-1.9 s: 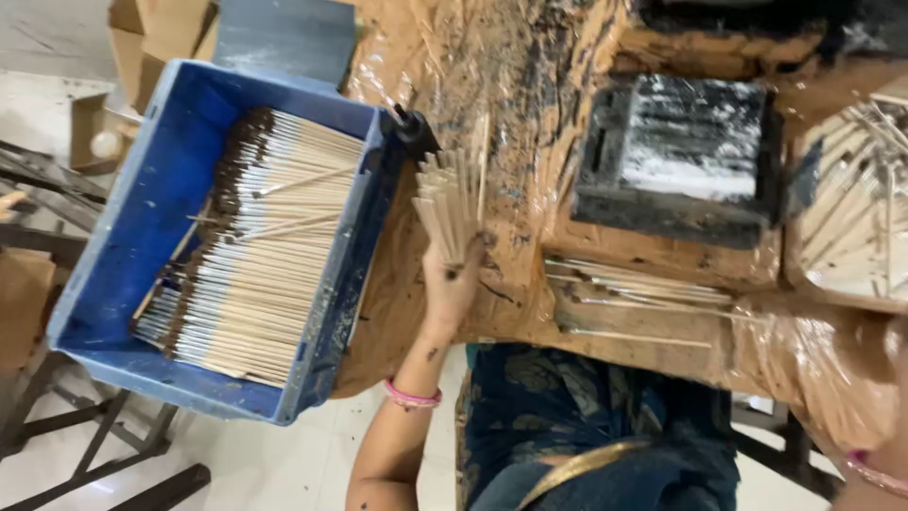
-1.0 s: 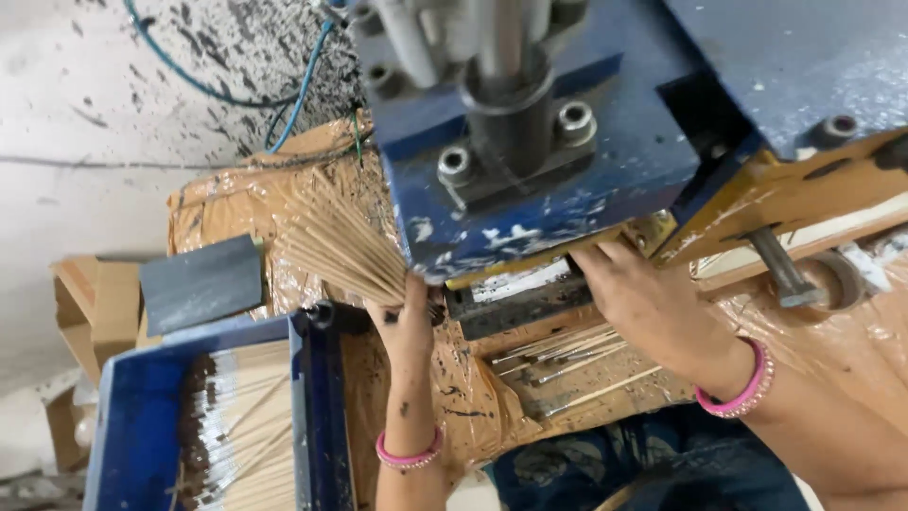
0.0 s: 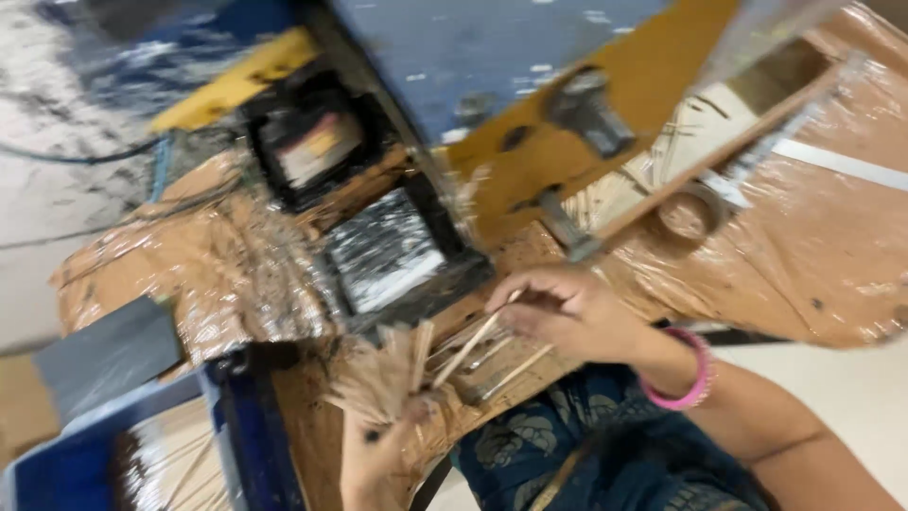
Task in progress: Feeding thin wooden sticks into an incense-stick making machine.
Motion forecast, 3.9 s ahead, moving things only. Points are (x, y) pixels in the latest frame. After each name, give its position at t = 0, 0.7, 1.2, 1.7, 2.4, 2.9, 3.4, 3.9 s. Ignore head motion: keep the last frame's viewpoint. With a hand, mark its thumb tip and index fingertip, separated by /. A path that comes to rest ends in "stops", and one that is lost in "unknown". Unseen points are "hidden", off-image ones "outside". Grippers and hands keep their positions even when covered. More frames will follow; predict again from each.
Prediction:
bundle of thin wooden sticks: (380, 378) (269, 269) (267, 402) (247, 325) (275, 280) (420, 368) (254, 266) (269, 286)
thin wooden stick: hidden hidden (310, 335) (399, 314) (400, 249) hidden hidden hidden
thin wooden stick: hidden hidden hidden hidden hidden (500, 340) (390, 255) (393, 251)
left hand: (409, 409)/(395, 394) (349, 281)/(349, 283) (339, 379)/(335, 382) (339, 338)/(334, 330) (344, 289)/(344, 288) (435, 406)/(434, 389) (330, 284)/(335, 276) (336, 292)/(344, 284)
right hand: (510, 326)/(491, 305) (497, 243)/(476, 213) (613, 223)/(612, 194) (477, 290)/(452, 285) (492, 235)/(473, 222) (542, 326)/(524, 302) (482, 236)/(436, 224) (479, 226)/(454, 218)

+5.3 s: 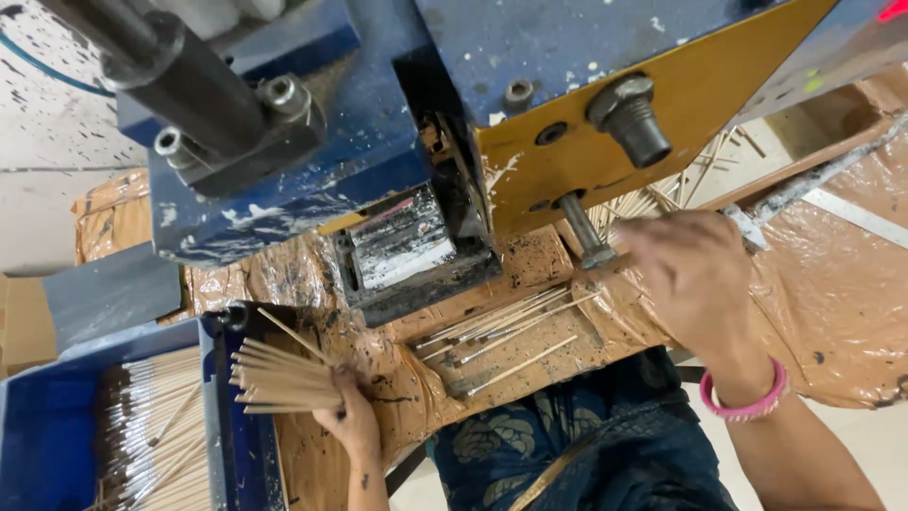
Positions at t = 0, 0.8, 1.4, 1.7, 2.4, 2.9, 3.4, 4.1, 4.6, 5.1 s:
bundle of thin wooden sticks: (291, 379) (212, 302) (258, 247) (240, 315) (217, 304) (266, 237) (245, 373) (240, 238) (255, 241) (283, 395)
thin wooden stick: (295, 336) (380, 273) (388, 262) (393, 257) hidden hidden hidden hidden hidden hidden
thin wooden stick: hidden hidden hidden hidden hidden hidden (266, 332) (372, 247) (394, 239) hidden
left hand: (344, 369)/(353, 364) (318, 294)/(321, 287) (339, 267)/(336, 273) (317, 309)/(313, 310) (311, 315)/(307, 315) (338, 253)/(342, 264) (314, 354)/(320, 359) (316, 260)/(328, 261) (327, 255)/(332, 264) (352, 379)/(355, 377)
right hand: (625, 248)/(615, 237) (469, 257)/(437, 243) (500, 225)/(460, 192) (520, 256)/(488, 232) (464, 284)/(440, 273) (489, 230)/(470, 200) (594, 236)/(584, 211) (465, 231)/(422, 229) (480, 225)/(456, 200) (565, 275)/(560, 261)

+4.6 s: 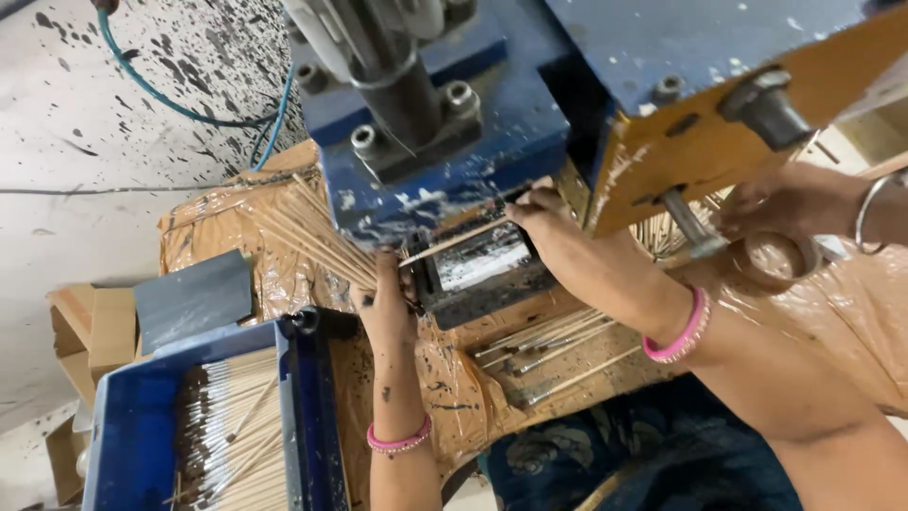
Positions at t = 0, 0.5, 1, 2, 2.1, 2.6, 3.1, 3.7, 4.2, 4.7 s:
bundle of thin wooden sticks: (319, 241) (342, 389) (282, 264) (324, 378) (399, 388) (317, 229) (316, 237) (475, 365) (322, 224) (322, 260)
thin wooden stick: hidden hidden hidden (356, 336) (455, 329) (440, 244) (451, 236) hidden hidden hidden
thin wooden stick: hidden hidden hidden hidden hidden hidden hidden (534, 334) (452, 236) (442, 235)
left hand: (385, 255)/(388, 264) (406, 376)/(409, 375) (359, 271)/(374, 282) (375, 364)/(383, 370) (412, 374)/(411, 382) (376, 246)/(383, 261) (384, 249)/(384, 259) (454, 378)/(459, 366) (387, 247)/(395, 252) (383, 272)/(392, 277)
right hand: (541, 228)/(518, 204) (622, 278)/(616, 265) (516, 249)/(489, 242) (622, 288)/(619, 286) (574, 324)/(566, 297) (537, 234)/(499, 220) (534, 220)/(515, 204) (570, 328)/(561, 319) (548, 227)/(510, 207) (537, 228)/(512, 210)

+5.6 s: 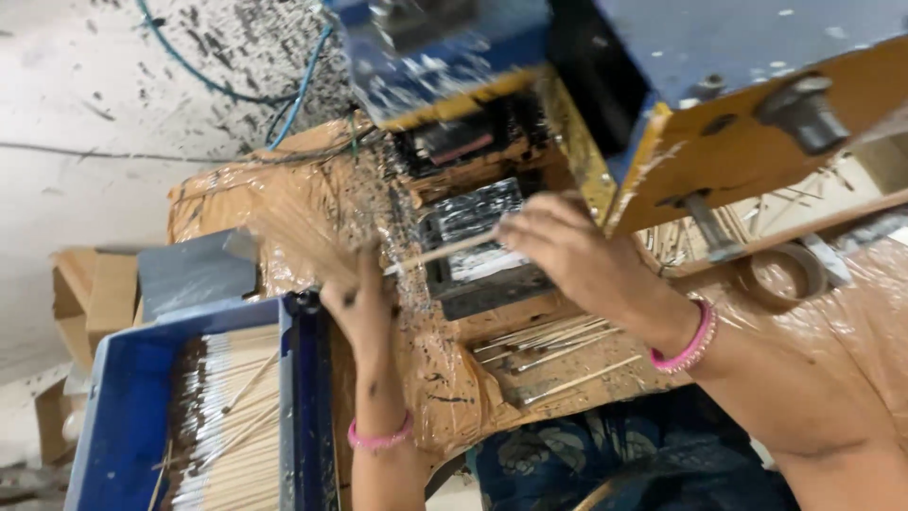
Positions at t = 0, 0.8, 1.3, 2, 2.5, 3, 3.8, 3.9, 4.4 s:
bundle of thin wooden sticks: (305, 238) (322, 325) (396, 335) (348, 230) (321, 392) (320, 295) (337, 312) (319, 338) (361, 307)
thin wooden stick: (447, 251) (544, 232) hidden hidden hidden hidden hidden hidden hidden
thin wooden stick: hidden hidden (507, 325) (469, 238) hidden hidden hidden hidden hidden
thin wooden stick: hidden hidden hidden hidden (341, 323) (450, 289) (504, 266) hidden hidden
left hand: (379, 248)/(389, 258) (379, 326)/(381, 324) (429, 360)/(429, 353) (404, 255)/(405, 266) (377, 367)/(381, 364) (380, 304)/(380, 305) (385, 306)/(389, 304) (370, 340)/(381, 342) (408, 333)/(413, 341)
right hand: (530, 248)/(502, 237) (625, 251)/(620, 233) (554, 313)/(542, 300) (560, 232)/(530, 203) (670, 265)/(674, 265) (530, 272)/(506, 262) (597, 258)/(585, 240) (654, 247)/(653, 233) (553, 310)/(543, 297)

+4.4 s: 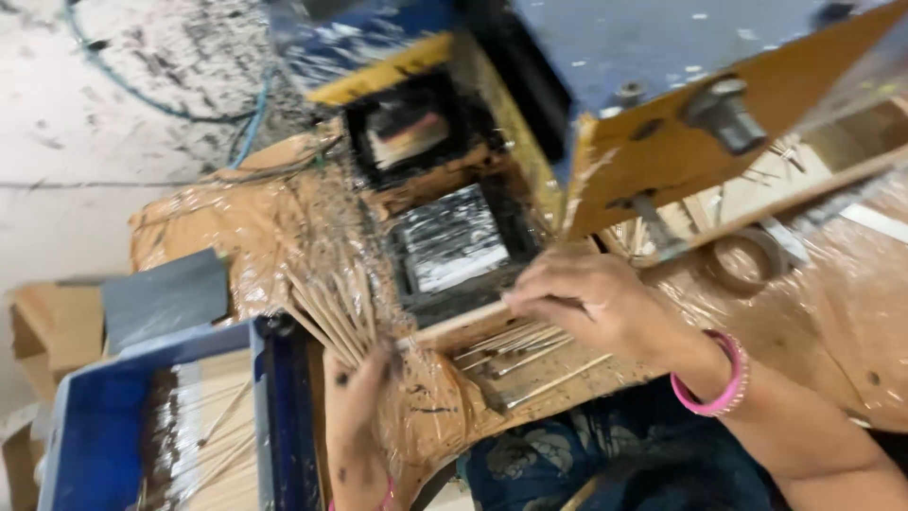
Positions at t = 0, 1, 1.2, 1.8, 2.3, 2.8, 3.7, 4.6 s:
bundle of thin wooden sticks: (333, 318) (300, 356) (333, 419) (315, 231) (315, 257) (457, 349) (308, 227) (301, 288)
thin wooden stick: hidden hidden hidden (436, 235) (417, 232) hidden hidden hidden
thin wooden stick: hidden hidden hidden hidden hidden (490, 324) (428, 230) hidden
left hand: (384, 341)/(390, 348) (349, 356)/(358, 362) (390, 377)/(383, 377) (374, 251)/(377, 261) (355, 275)/(371, 305) (428, 374)/(429, 363) (368, 254)/(373, 271) (354, 308)/(367, 327)
right hand: (526, 308)/(515, 296) (639, 237)/(634, 225) (568, 313)/(560, 287) (527, 229)/(490, 208) (515, 239)/(494, 224) (530, 317)/(517, 292) (515, 216)/(491, 196) (494, 259)/(473, 256)

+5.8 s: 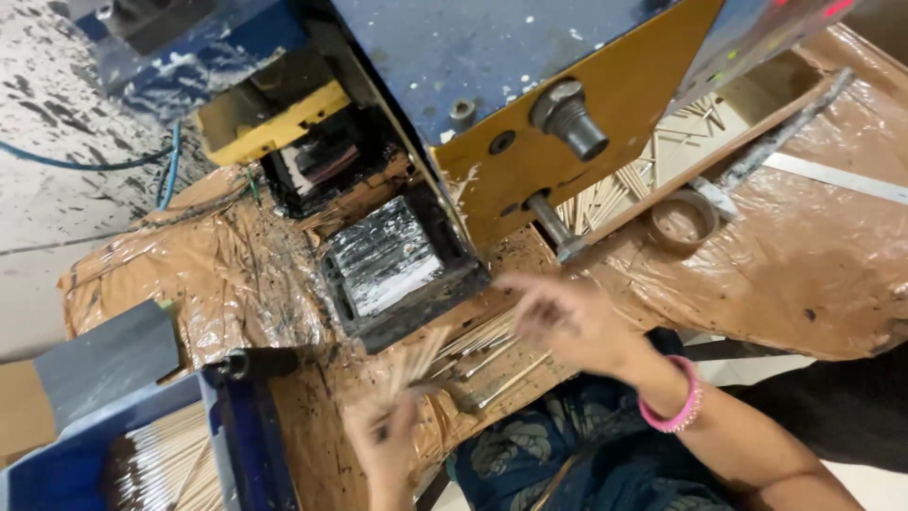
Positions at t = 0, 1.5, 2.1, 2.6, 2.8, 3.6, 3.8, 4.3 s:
bundle of thin wooden sticks: (400, 376) (457, 399) (249, 274) (291, 289) (310, 364) (324, 336) (306, 394) (333, 358)
thin wooden stick: hidden (470, 332) (355, 271) (360, 262) (452, 224) hidden hidden hidden
thin wooden stick: hidden hidden hidden hidden hidden (415, 324) (428, 347) (451, 346)
left hand: (405, 391)/(410, 389) (419, 414)/(417, 407) (307, 294)/(321, 326) (328, 312)/(342, 326) (331, 385)/(332, 364) (362, 374)/(377, 373) (351, 394)/(365, 388) (376, 382)/(386, 376)
right hand: (520, 324)/(506, 295) (529, 305)/(522, 285) (448, 243)/(402, 238) (456, 242)/(436, 233) (539, 240)/(534, 228) (459, 308)/(445, 304) (504, 316)/(491, 307) (522, 323)/(513, 315)

